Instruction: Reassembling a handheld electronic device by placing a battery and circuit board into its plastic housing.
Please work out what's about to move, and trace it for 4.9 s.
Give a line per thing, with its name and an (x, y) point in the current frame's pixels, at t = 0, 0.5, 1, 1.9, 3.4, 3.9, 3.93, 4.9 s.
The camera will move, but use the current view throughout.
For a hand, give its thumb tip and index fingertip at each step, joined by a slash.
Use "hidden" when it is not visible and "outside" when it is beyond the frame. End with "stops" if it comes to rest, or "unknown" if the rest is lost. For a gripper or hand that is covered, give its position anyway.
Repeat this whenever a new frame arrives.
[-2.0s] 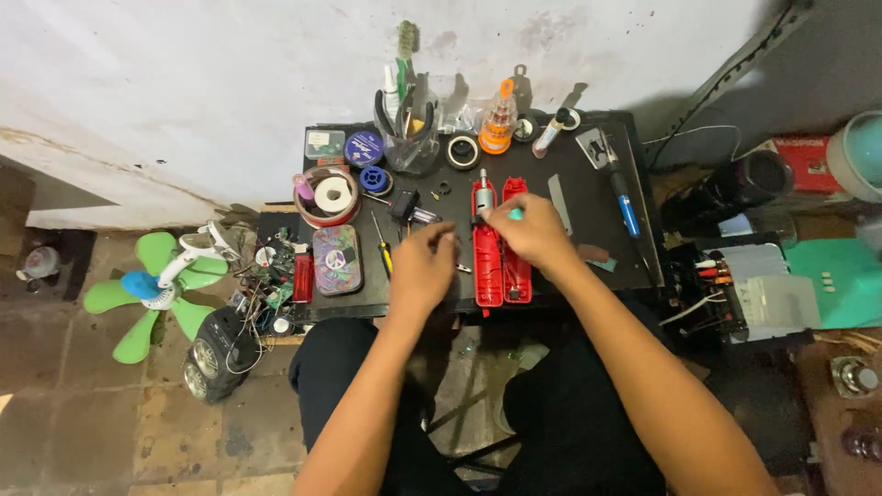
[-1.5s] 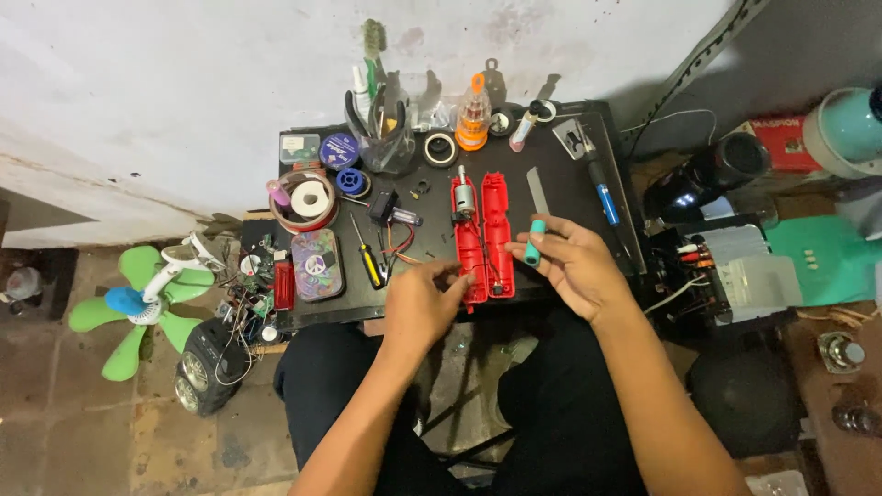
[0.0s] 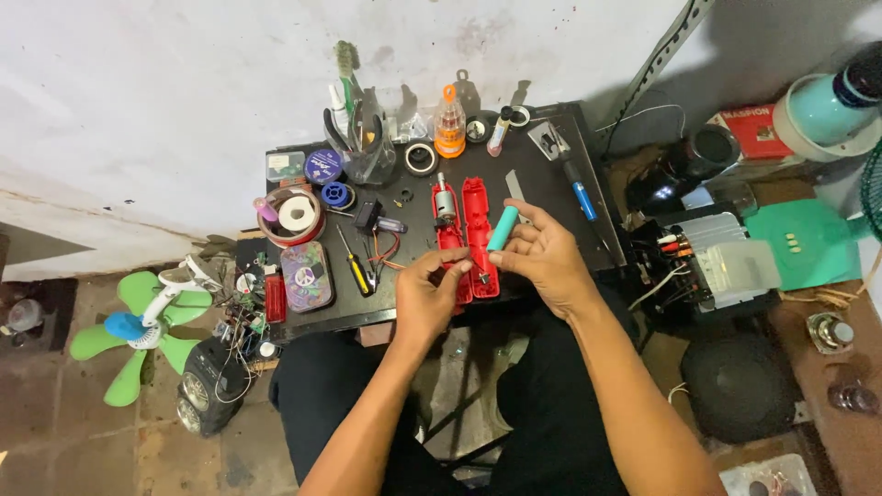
teal cylindrical battery: (503, 229) (516, 230) (514, 237) (511, 249) hidden (511, 252) stops
right hand: (489, 261)/(507, 203) (505, 254)/(511, 210) (484, 255)/(474, 255) (490, 266)/(493, 269) (489, 265)/(482, 261) stops

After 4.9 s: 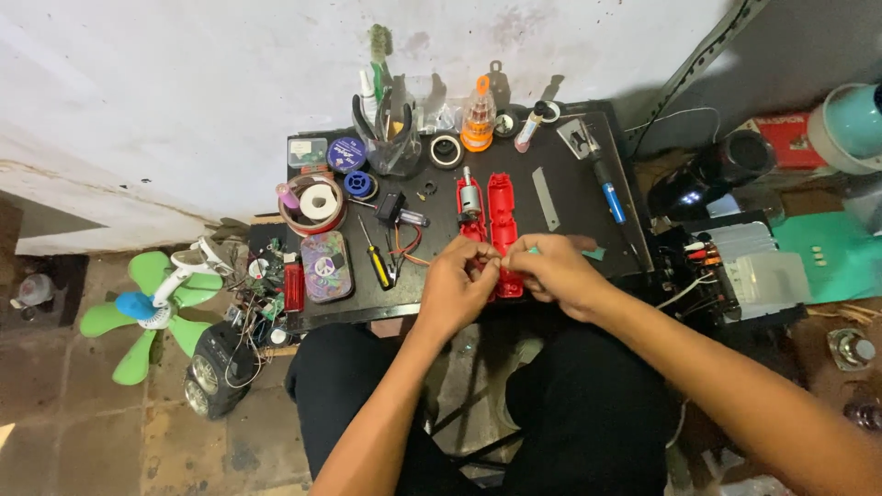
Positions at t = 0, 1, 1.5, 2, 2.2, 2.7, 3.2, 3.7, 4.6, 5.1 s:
teal cylindrical battery: (532, 251) (535, 255) (535, 252) (536, 250) (535, 250) (532, 249) (537, 248) (534, 234) (522, 234) (512, 236)
right hand: (504, 265)/(506, 265) (507, 265)/(509, 265) (512, 259)/(507, 261) (503, 264)/(506, 260) (511, 259)/(511, 255) (506, 259)/(509, 262) (506, 249)/(507, 253) (526, 234)/(525, 213) (514, 247)/(527, 213) (499, 260)/(516, 214)

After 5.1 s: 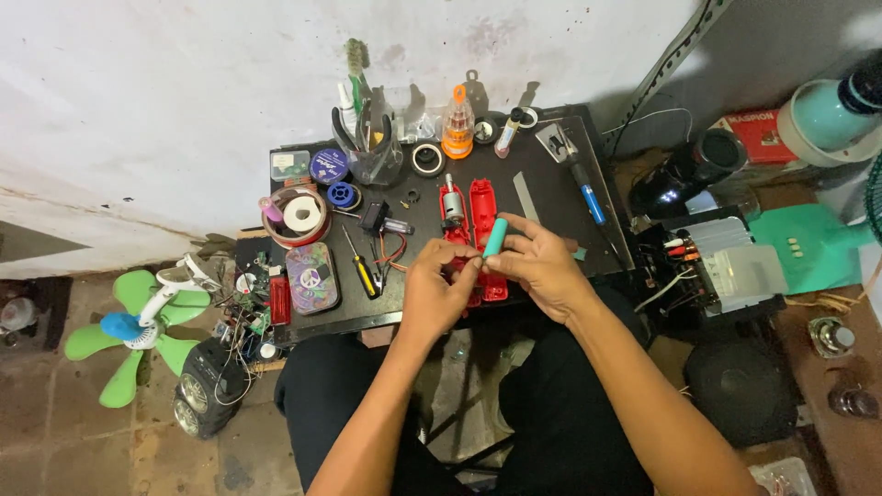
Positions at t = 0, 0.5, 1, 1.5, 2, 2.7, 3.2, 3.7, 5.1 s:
teal cylindrical battery: (495, 238) (496, 236) (489, 240) (477, 254) (476, 268) stops
left hand: (477, 261)/(478, 256) (474, 262)/(474, 255) (446, 260)/(439, 256) (470, 245)/(466, 235) (461, 241)/(457, 235) (463, 245)/(463, 237) stops
right hand: (483, 262)/(498, 217) (478, 269)/(503, 216) (478, 274)/(500, 215) (471, 285)/(485, 222) (475, 296)/(473, 236) (473, 294)/(465, 240) stops

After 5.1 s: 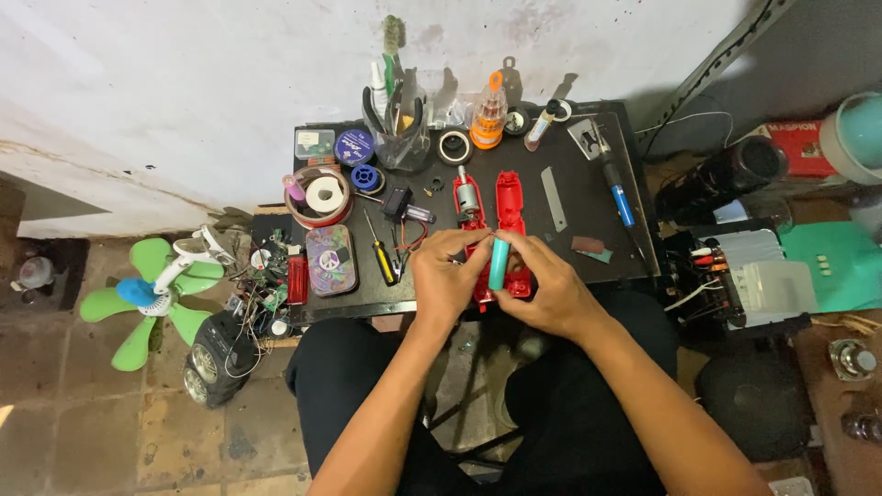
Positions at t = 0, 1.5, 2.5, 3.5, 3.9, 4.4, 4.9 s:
teal cylindrical battery: (499, 263) (503, 259) (505, 258) (501, 258) (600, 214) (573, 235) (538, 152)
red housing half with motor and wires: (473, 227) (474, 245) (480, 244) (478, 228) (481, 244) stops
left hand: (493, 241)/(493, 234) (471, 167)/(461, 166) (477, 159)/(476, 150) (497, 230)/(506, 223) (489, 230)/(496, 224) stops
right hand: (495, 289)/(494, 233) (499, 287)/(502, 229) (501, 284)/(505, 227) (497, 286)/(504, 227) (579, 247)/(606, 190) (566, 228)/(569, 204) (527, 158)/(539, 141)

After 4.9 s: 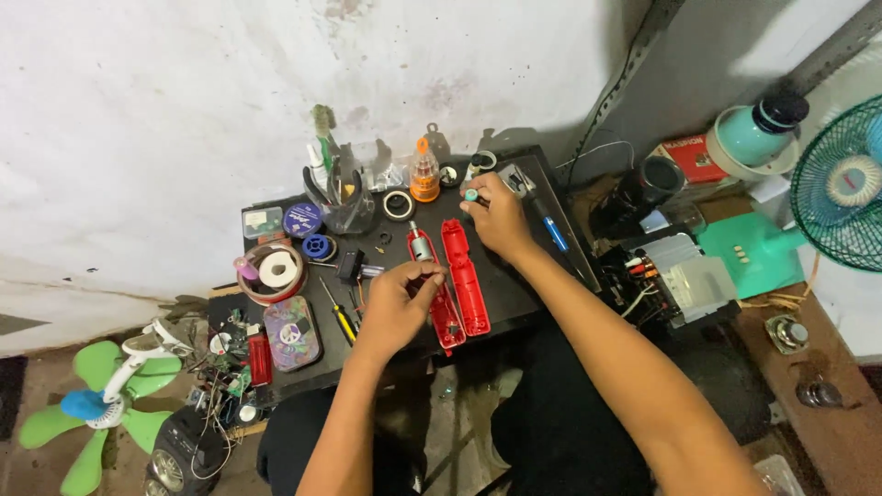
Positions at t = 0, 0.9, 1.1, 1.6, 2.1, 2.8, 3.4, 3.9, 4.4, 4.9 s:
pink cylindrical battery: (247, 269) (247, 269) (247, 269) (283, 224) (347, 146) (490, 263) (484, 270) (481, 269) stops
red housing half with motor and wires: (437, 291) (415, 290) (419, 299) (438, 337) (418, 296) (432, 287) stops
left hand: (440, 279)/(443, 273) (434, 280)/(440, 272) (438, 281)/(442, 272) (439, 280)/(444, 270) (428, 279)/(442, 268) (434, 262)/(444, 256) (449, 266)/(456, 259) stops
right hand: (463, 204)/(470, 188) (417, 183)/(420, 163) (299, 237)/(286, 216) (247, 264)/(240, 261) (360, 140)/(345, 135) (486, 279)/(495, 238) (483, 280)/(489, 251) (476, 290)/(485, 250) (462, 302)/(482, 247) (456, 305)/(486, 246)

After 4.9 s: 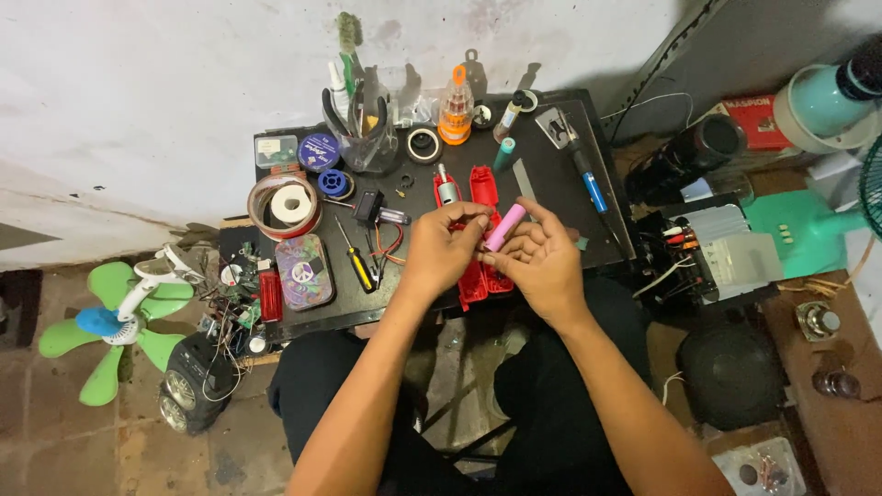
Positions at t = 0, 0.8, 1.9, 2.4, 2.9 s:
pink cylindrical battery: (506, 227) (485, 249) stops
right hand: (482, 262)/(520, 200) (480, 274)/(496, 212) (482, 273)/(495, 215) (483, 273)/(497, 214) (482, 269)/(490, 215)

